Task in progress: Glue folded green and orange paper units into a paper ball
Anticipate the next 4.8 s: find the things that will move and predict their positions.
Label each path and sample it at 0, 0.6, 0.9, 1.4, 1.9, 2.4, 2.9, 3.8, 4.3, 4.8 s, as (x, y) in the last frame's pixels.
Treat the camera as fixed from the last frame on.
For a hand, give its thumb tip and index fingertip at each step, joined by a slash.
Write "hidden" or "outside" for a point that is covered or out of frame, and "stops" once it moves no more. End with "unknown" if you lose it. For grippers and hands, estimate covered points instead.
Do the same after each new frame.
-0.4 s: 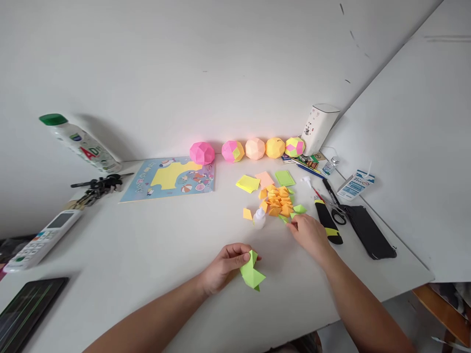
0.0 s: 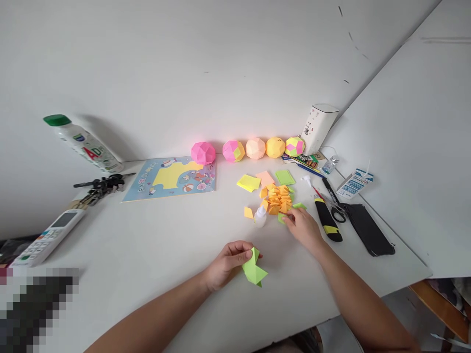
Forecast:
partly assembled green paper ball: (254, 269) (253, 267) (252, 262) (252, 261) (252, 261) (252, 261) (254, 258) stops
folded green paper unit: (282, 218) (262, 248) (249, 235) (243, 236) (241, 236) (241, 237) (240, 238) (239, 238) (240, 238) hidden
right hand: (286, 217)/(287, 217) (270, 241)/(273, 245) (266, 236)/(266, 241) (263, 237)/(265, 244) (263, 237)/(266, 245) (263, 237)/(265, 245) (262, 240)/(264, 247) (261, 241)/(262, 247) (261, 241)/(261, 247) (259, 244)/(260, 251)

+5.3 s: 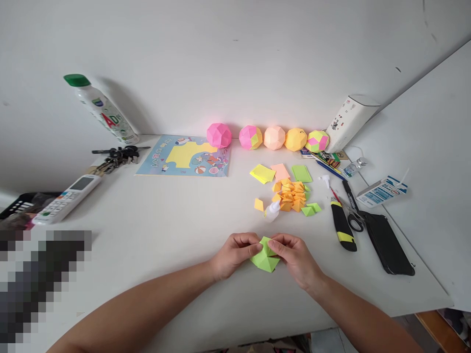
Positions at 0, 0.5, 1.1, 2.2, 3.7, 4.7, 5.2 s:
partly assembled green paper ball: (265, 256) (265, 256) (266, 260) (269, 265) (268, 263) (267, 267) (266, 267)
left hand: (262, 244)/(260, 254) (262, 245)/(260, 255) (263, 246)/(262, 257) (265, 253)/(260, 260) (265, 251)/(260, 259) (266, 255)/(262, 262) (266, 255)/(261, 261)
right hand: (270, 241)/(270, 249) (270, 241)/(270, 248) (268, 244)/(271, 253) (268, 247)/(277, 257) (268, 251)/(273, 257) (267, 251)/(274, 256) (267, 246)/(274, 256)

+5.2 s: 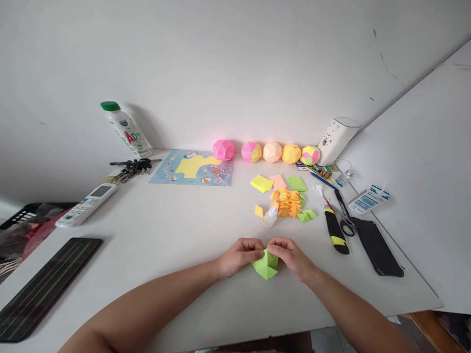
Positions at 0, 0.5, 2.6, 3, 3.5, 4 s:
small white glue bottle: (271, 216) (271, 216) (271, 216) (271, 216) (271, 216) (287, 215)

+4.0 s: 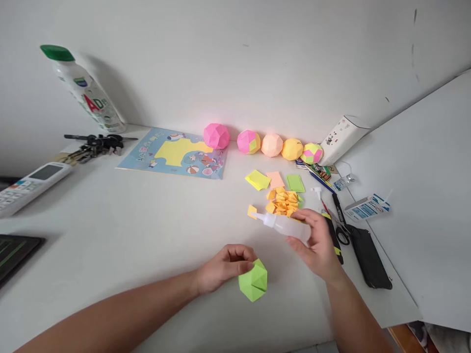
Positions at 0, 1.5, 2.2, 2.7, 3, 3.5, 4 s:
partly assembled green paper ball: (253, 280) (247, 294) stops
small white glue bottle: (288, 227) (286, 261) stops
left hand: (256, 265)/(251, 273) (253, 281)/(245, 283) stops
right hand: (289, 234)/(295, 210) (282, 260)/(289, 249) (276, 270)/(283, 253) (274, 268)/(278, 252) (272, 267)/(277, 252) (274, 264)/(277, 251) (274, 262)/(277, 249)

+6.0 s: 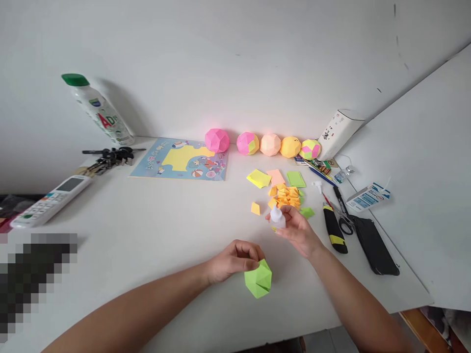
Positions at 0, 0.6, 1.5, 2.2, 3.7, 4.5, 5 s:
partly assembled green paper ball: (258, 279) (261, 277) (263, 247) (253, 242) stops
folded green paper unit: (305, 213) (305, 213) (305, 213) (305, 213) (278, 242) (273, 247) (274, 246)
left hand: (259, 266)/(253, 270) (260, 264)/(255, 269) (250, 239)/(261, 230) (258, 253)/(256, 224) (255, 251)/(260, 229) stops
right hand: (277, 229)/(278, 211) (270, 234)/(272, 208) (270, 249)/(273, 252) (260, 258)/(270, 260) (279, 239)/(283, 241) (273, 243)/(278, 244) (274, 242)/(278, 244)

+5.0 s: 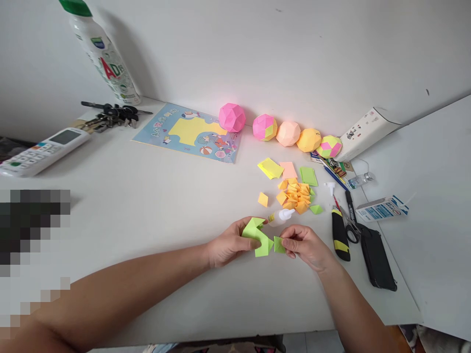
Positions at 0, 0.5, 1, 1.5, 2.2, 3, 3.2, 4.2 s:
folded green paper unit: (280, 244) (279, 244) (278, 241) (274, 242) (271, 244) stops
right hand: (282, 240)/(285, 243) (281, 240)/(285, 243) (281, 238)/(283, 240) (279, 239)/(279, 241) (275, 241)/(276, 242) (274, 242)/(273, 239) stops

